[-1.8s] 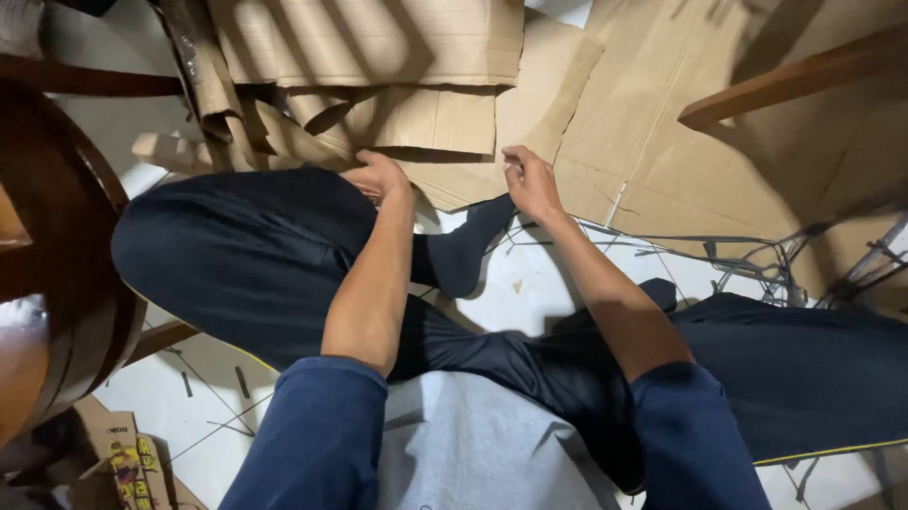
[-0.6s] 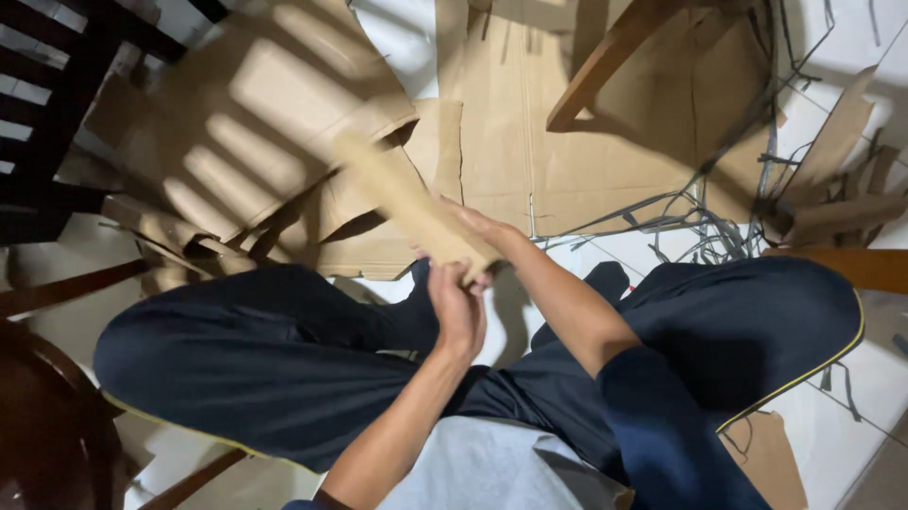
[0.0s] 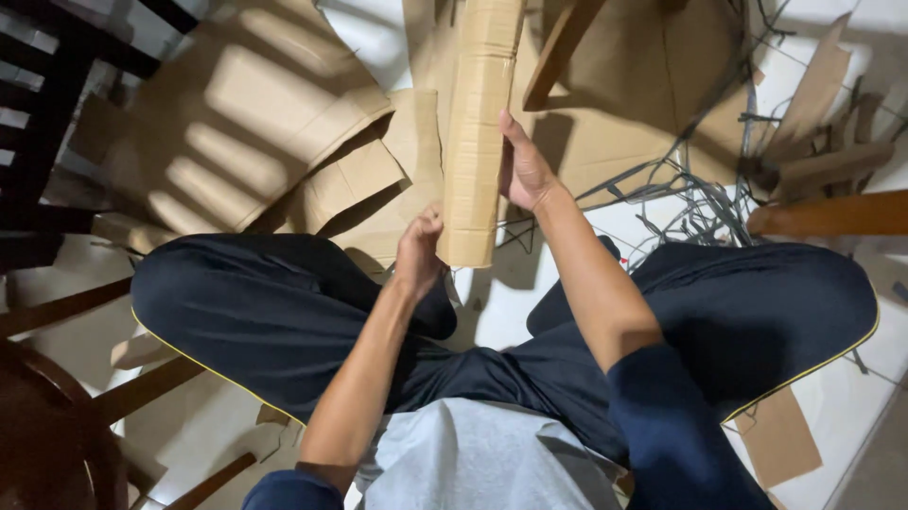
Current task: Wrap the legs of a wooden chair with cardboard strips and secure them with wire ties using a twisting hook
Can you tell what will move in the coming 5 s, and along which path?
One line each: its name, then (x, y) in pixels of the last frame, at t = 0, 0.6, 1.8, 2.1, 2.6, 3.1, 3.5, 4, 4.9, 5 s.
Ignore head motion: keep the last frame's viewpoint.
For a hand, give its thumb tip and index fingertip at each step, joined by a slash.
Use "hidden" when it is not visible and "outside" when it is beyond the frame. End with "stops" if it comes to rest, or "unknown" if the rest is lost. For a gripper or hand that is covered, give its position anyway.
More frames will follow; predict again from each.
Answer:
brown cardboard strip: (480, 127) (504, 117) (535, 37) (543, 44) (557, 52) (567, 52) (567, 56) (559, 69) stops
left hand: (436, 224)/(452, 207) (487, 96)/(463, 89) (524, 34)/outside (523, 19)/outside (584, 46)/(557, 33) (592, 50)/(569, 31) (591, 56)/(565, 11) (576, 82)/(550, 35) (580, 75)/(577, 52) (595, 67)/(581, 36)
right hand: (508, 113)/(476, 114) (506, 153)/(545, 135) (546, 63)/(590, 54) (549, 49)/(565, 58) (575, 60)/(579, 58) (535, 115)/(543, 110) (532, 105)/(542, 99) (550, 92)/(560, 81) (529, 76)/(543, 58) (531, 76)/(544, 57)

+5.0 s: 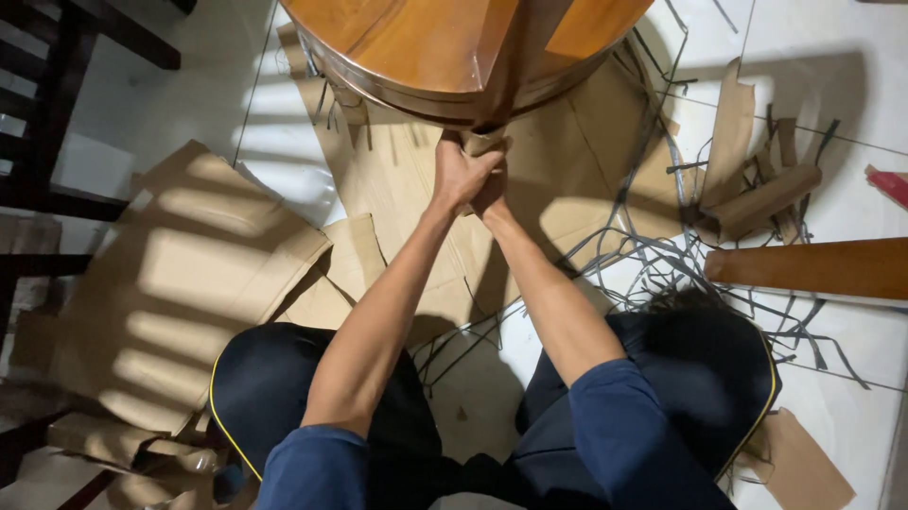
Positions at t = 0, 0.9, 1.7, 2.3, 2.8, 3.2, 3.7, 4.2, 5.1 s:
brown cardboard strip: (480, 150) (469, 174) (479, 169) (479, 170) (482, 174) (483, 178) (485, 175) (487, 176) (495, 179)
left hand: (505, 151)/(488, 128) (494, 135)/(458, 139) (471, 164)/(469, 145) (471, 171)/(471, 152) (491, 153)/(479, 135) (486, 155)/(478, 150) (494, 151)/(493, 148) (491, 149)/(489, 147) (496, 149)/(473, 163)
right hand: (460, 163)/(469, 144) (487, 168)/(489, 148) (482, 143)/(522, 158) (538, 150)/(493, 144) (487, 147)/(516, 173) (496, 148)/(512, 171) (508, 145)/(523, 164) (509, 143)/(521, 166) (516, 152)/(524, 163)

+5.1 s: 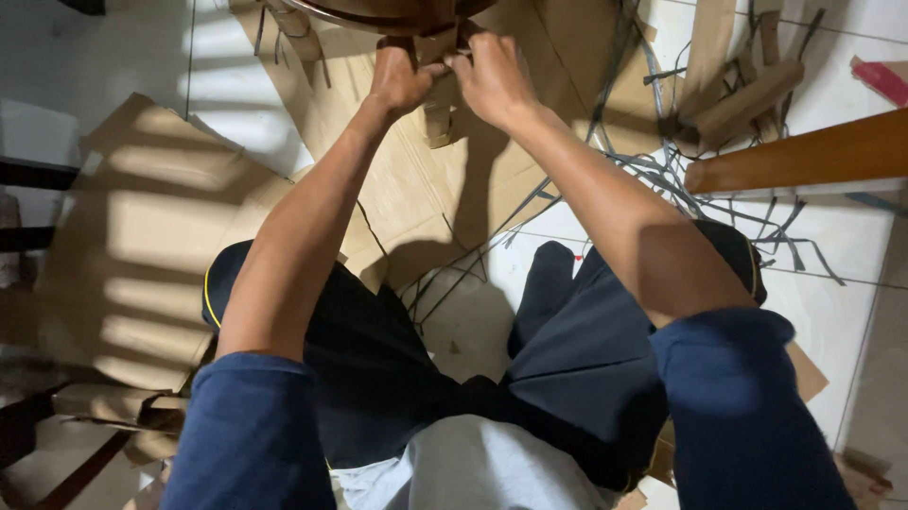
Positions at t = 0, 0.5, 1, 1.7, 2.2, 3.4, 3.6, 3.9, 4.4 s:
brown cardboard strip: (438, 93) (443, 84) (444, 102) (452, 107) (437, 89) stops
left hand: (445, 68)/(422, 86) (427, 62)/(414, 30) (410, 79)/(408, 59) (416, 68)/(417, 58) (410, 137)/(371, 104) (389, 61)/(382, 91) (393, 104)/(385, 126) (412, 182)/(408, 150) (458, 214)/(458, 192)
right hand: (459, 63)/(470, 75) (635, 123)/(626, 114) (664, 335)/(666, 336) (654, 342)/(659, 339) (659, 323)/(653, 334) (646, 124)/(645, 153) (668, 111)/(668, 132) (710, 248)/(707, 253) (659, 362)/(657, 356)

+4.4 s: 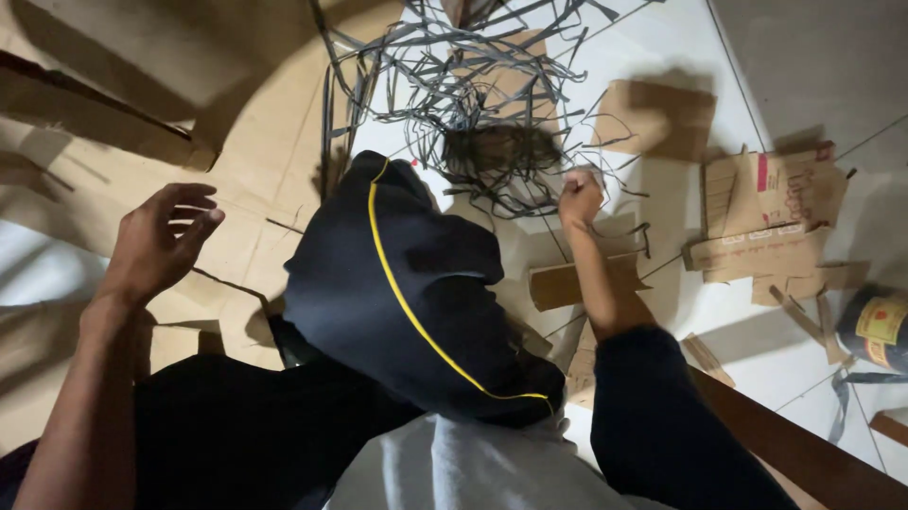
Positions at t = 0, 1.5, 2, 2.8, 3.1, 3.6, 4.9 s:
left hand: (218, 219)/(210, 196) outside outside (413, 178)/(407, 167) (391, 182)/(387, 171) (397, 147)/(382, 125) (323, 131)/(336, 130)
right hand: (574, 183)/(567, 179) outside (84, 17)/(146, 60) (462, 106)/(457, 105) (442, 124)/(431, 104) (429, 100)/(438, 91) unknown

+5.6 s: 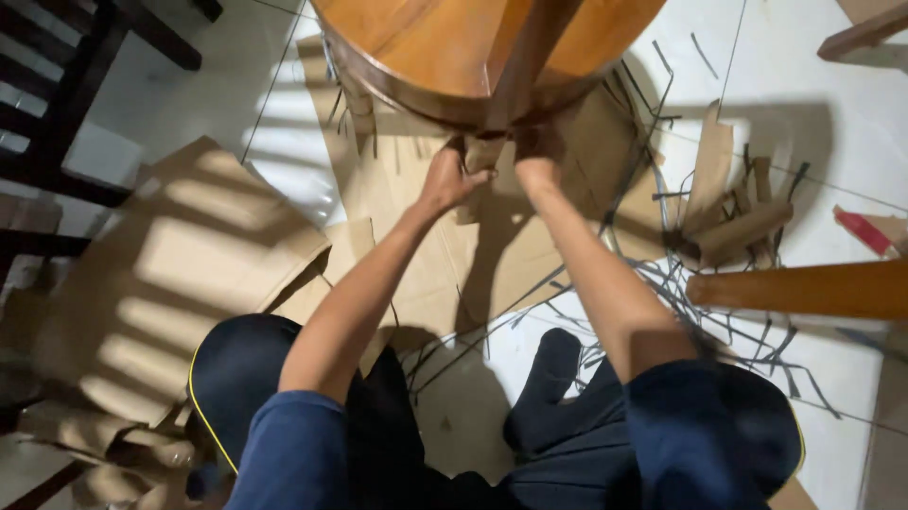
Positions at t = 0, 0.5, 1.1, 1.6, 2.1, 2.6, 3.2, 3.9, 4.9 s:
brown cardboard strip: (475, 176) (457, 155) (461, 170) (463, 170) (466, 170) (474, 163) stops
grey tie strip: hidden (526, 148) (501, 171) (480, 156) (457, 138) (466, 140) (477, 146) (461, 146) (477, 144)
left hand: (492, 175)/(468, 155) (486, 152)/(462, 126) (488, 158)/(471, 140) (449, 143)/(458, 146) (450, 129)/(458, 127) (452, 135)/(456, 121) (433, 152)/(441, 153) (450, 153)/(455, 157) (468, 139)/(465, 160)
right hand: (524, 131)/(534, 132) (524, 164)/(516, 176) (473, 155)/(493, 170) (457, 148)/(495, 154) (464, 155)/(492, 144) (470, 153)/(492, 147) (516, 141)/(511, 148) (475, 153)/(462, 153) (485, 147)/(487, 149)

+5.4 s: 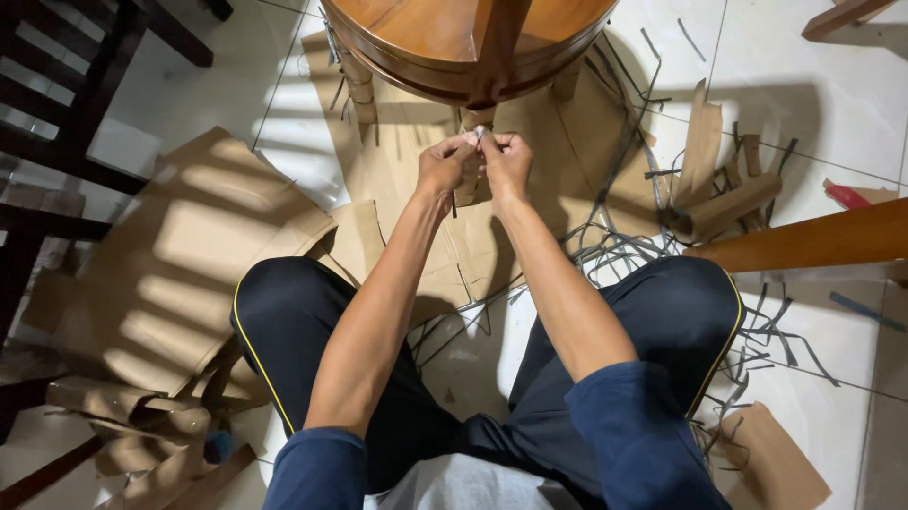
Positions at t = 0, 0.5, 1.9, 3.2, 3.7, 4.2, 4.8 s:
left hand: (476, 143)/(475, 142) (477, 139)/(481, 137) (476, 141)/(463, 141) (478, 133)/(472, 130) (456, 142)/(455, 139) (438, 137)/(435, 136) (452, 143)/(448, 145)
right hand: (481, 131)/(488, 137) (485, 143)/(483, 137) (520, 123)/(523, 122) (511, 148)/(505, 150) (492, 151)/(484, 157) (508, 145)/(502, 146) (505, 141)/(498, 147)

